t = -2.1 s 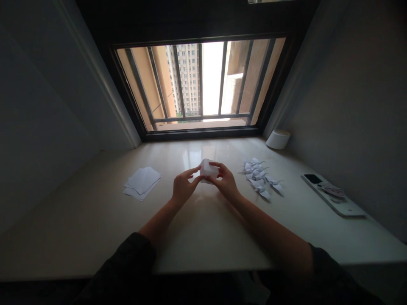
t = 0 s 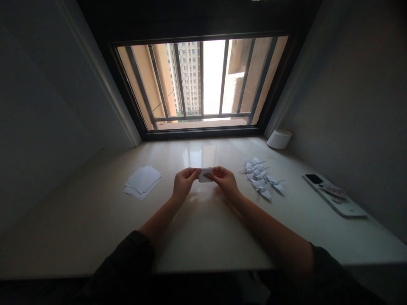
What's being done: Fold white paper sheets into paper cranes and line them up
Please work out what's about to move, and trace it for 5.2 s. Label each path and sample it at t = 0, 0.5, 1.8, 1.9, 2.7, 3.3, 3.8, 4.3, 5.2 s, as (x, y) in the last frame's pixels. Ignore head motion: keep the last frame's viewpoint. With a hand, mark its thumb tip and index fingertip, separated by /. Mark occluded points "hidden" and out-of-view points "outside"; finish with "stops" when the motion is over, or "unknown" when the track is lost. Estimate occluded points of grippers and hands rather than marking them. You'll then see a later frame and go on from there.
partly folded white paper: (205, 175) (210, 174) (211, 179) (211, 179) (212, 180) (209, 174) (210, 174) (210, 174) (207, 180)
left hand: (201, 171)/(201, 170) (205, 174)/(205, 172) (206, 176)/(207, 175) (206, 177)/(207, 176) (206, 177)/(207, 178) (202, 174)/(203, 175) (206, 175)/(207, 177) (209, 179)/(209, 185) (206, 181)/(204, 186)
right hand: (208, 175)/(210, 172) (211, 170)/(211, 164) (209, 172)/(208, 172) (209, 172)/(208, 173) (214, 168)/(211, 175) (208, 175)/(207, 176) (209, 174)/(207, 173) (209, 177)/(208, 178) (223, 163)/(221, 169)

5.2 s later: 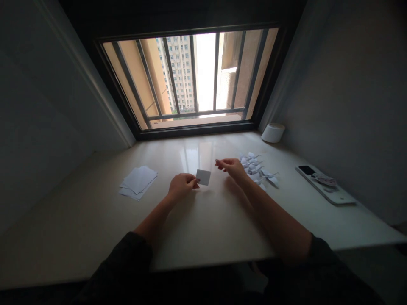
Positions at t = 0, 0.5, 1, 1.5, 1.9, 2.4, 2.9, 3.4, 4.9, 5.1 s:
partly folded white paper: (203, 177) (197, 164) (198, 165) (200, 166) (200, 166) (200, 170) (199, 170) (195, 172) (198, 166) (198, 165)
left hand: (201, 178)/(200, 183) (196, 169)/(198, 173) (201, 173)/(201, 178) (201, 173)/(202, 177) (200, 173)/(201, 177) (200, 174)/(200, 177) (194, 167)/(199, 174) (192, 169)/(192, 171) (198, 173)/(200, 167) (201, 175)/(200, 167)
right hand: (218, 160)/(217, 165) (201, 173)/(201, 173) (203, 171)/(203, 173) (203, 170)/(204, 175) (207, 169)/(205, 176) (203, 171)/(202, 176) (202, 171)/(202, 177) (202, 173)/(206, 170) (203, 174)/(201, 166) (203, 173)/(202, 166)

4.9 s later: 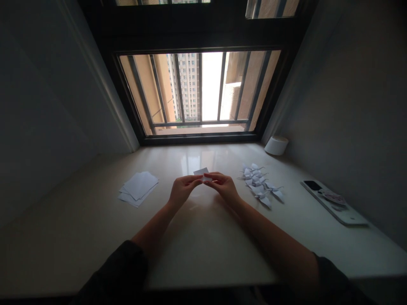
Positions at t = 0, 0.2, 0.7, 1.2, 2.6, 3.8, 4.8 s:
left hand: (202, 182)/(203, 176) (204, 184)/(203, 175) (202, 181)/(202, 175) (199, 178)/(198, 176) (199, 179)/(194, 179) (202, 180)/(200, 176) (199, 178)/(197, 174)

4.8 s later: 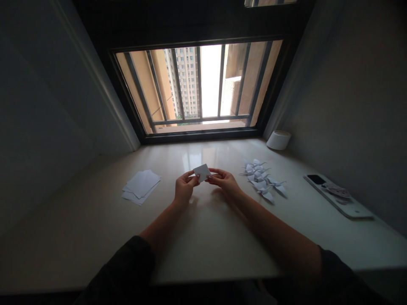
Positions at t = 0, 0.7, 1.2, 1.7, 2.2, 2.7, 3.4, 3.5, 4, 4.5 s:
right hand: (209, 177)/(208, 170) (206, 185)/(204, 171) (208, 180)/(206, 169) (209, 179)/(205, 170) stops

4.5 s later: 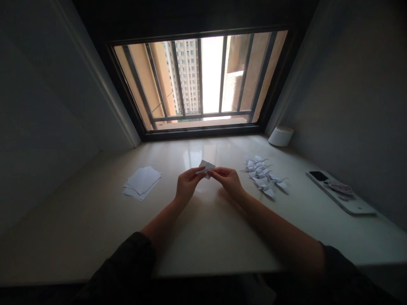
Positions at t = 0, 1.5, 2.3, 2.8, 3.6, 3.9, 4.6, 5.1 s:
right hand: (211, 173)/(210, 173) (213, 170)/(224, 168) (210, 177)/(213, 166) (213, 171)/(213, 166) (211, 174)/(211, 169) (211, 174)/(211, 169) stops

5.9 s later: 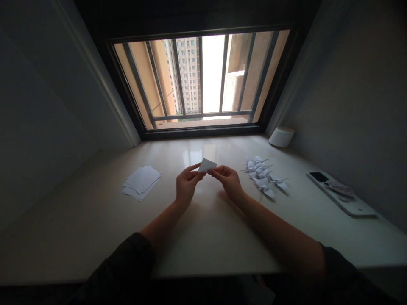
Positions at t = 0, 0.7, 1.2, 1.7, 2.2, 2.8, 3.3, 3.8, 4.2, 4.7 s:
partly folded white paper: (207, 165) (207, 166) (207, 168) (206, 169) (207, 170) (205, 169) (209, 178) (205, 174) (207, 173) (206, 170)
left hand: (205, 173)/(201, 164) (205, 173)/(202, 165) (207, 175)/(204, 170) (206, 175)/(204, 171) (207, 177)/(205, 173) (206, 174)/(205, 172) (208, 175)/(209, 176) (200, 170)/(200, 168) (201, 173)/(206, 165) (208, 176)/(205, 165)
right hand: (211, 172)/(213, 172) (211, 172)/(213, 171) (211, 174)/(215, 171) (210, 175)/(214, 169) (211, 176)/(215, 170) (213, 171)/(217, 169) (217, 173)/(207, 170) (205, 185)/(204, 172) (210, 179)/(207, 168) (211, 176)/(212, 171)

